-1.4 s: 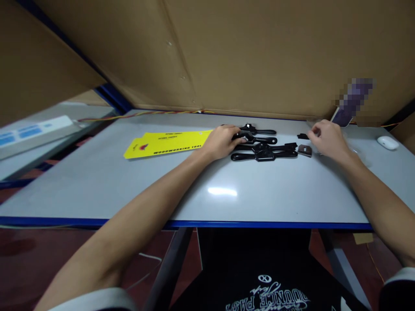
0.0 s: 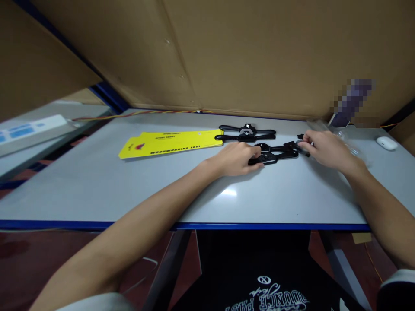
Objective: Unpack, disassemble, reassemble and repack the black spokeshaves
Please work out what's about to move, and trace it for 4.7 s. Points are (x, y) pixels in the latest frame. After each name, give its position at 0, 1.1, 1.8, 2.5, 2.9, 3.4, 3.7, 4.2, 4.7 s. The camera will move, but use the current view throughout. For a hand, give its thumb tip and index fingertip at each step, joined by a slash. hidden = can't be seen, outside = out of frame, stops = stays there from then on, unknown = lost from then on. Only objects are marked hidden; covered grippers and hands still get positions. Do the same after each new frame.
black spokeshave body: (267, 159) (275, 174) (275, 174) (272, 174) (269, 174) (269, 174) (271, 174) (270, 174) (275, 174)
steel spokeshave blade: (303, 150) (275, 166) (274, 167) (271, 167) (267, 164) (267, 166) (268, 167) (267, 165) (275, 165)
black blade cap: (290, 147) (290, 147) (291, 146) (276, 167) (271, 170) (269, 172) (271, 171) (270, 172) (274, 170)
left hand: (261, 164)/(254, 159) (267, 175)/(257, 174) (268, 173)/(260, 170) (264, 162)/(263, 168) (261, 165)/(263, 169) (261, 168)/(264, 169) (261, 164)/(262, 169) (266, 166)/(264, 169) (269, 173)/(265, 168)
right hand: (301, 142)/(305, 146) (272, 161)/(277, 165) (295, 144)/(286, 142) (278, 162)/(276, 169) (271, 168)/(271, 174) (272, 168)/(276, 174) (277, 163)/(276, 173) (272, 169)/(272, 174) (315, 151)/(312, 145)

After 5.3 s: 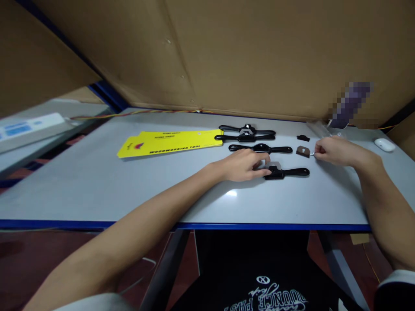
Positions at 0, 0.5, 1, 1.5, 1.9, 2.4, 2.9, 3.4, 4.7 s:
small silver thumbscrew: (313, 155) (311, 153) (281, 155) (274, 155) (273, 160) (273, 163) (272, 164) (272, 166) (272, 169)
right hand: (317, 157)/(319, 159) (313, 153)/(314, 155) (288, 157)/(282, 159) (281, 158)/(272, 158) (278, 161)/(273, 162) (278, 162)/(274, 167) (277, 163)/(274, 169) (277, 164)/(276, 171) (278, 168)/(277, 175)

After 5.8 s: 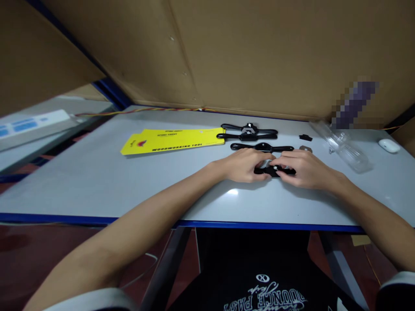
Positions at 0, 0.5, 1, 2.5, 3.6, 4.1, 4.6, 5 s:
black spokeshave body: (274, 173) (273, 171) (274, 171) (276, 169) (272, 165) (272, 165) (274, 167) (274, 167)
right hand: (278, 169)/(271, 169) (276, 170)/(271, 170) (279, 168)/(268, 167) (279, 167)/(271, 163) (277, 170)/(280, 172) (272, 169)/(282, 168) (284, 164)/(270, 161) (278, 163)/(276, 164)

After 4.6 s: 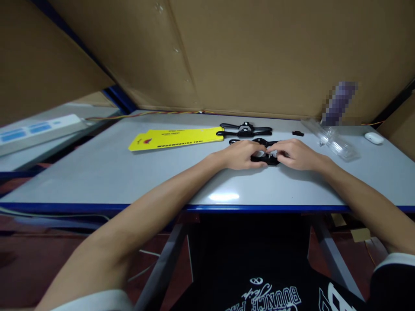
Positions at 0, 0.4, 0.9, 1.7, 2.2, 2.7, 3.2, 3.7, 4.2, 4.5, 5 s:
left hand: (266, 164)/(263, 158) (265, 164)/(262, 157) (265, 166)/(262, 156) (263, 160)/(261, 159) (263, 160)/(264, 155) (263, 160)/(264, 156) (263, 155)/(260, 157) (264, 158)/(260, 157) (263, 154)/(261, 156) (263, 155)/(261, 155) (266, 152)/(262, 156)
right hand: (278, 156)/(266, 155) (273, 156)/(271, 157) (272, 156)/(267, 159) (273, 160)/(263, 162) (270, 158)/(273, 161) (274, 161)/(264, 163) (271, 157)/(269, 159) (272, 154)/(272, 159) (270, 155)/(268, 159) (270, 155)/(271, 157) (269, 155)/(272, 158)

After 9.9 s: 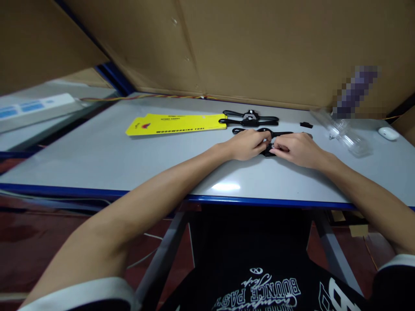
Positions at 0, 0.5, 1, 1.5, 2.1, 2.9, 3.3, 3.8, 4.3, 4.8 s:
right hand: (273, 149)/(277, 151) (277, 148)/(268, 146) (274, 150)/(277, 148) (279, 149)/(280, 153) (277, 152)/(275, 155) (280, 148)/(277, 149) (280, 151)/(268, 150) (281, 154)/(271, 155) (282, 148)/(276, 150) (279, 151)/(266, 151)

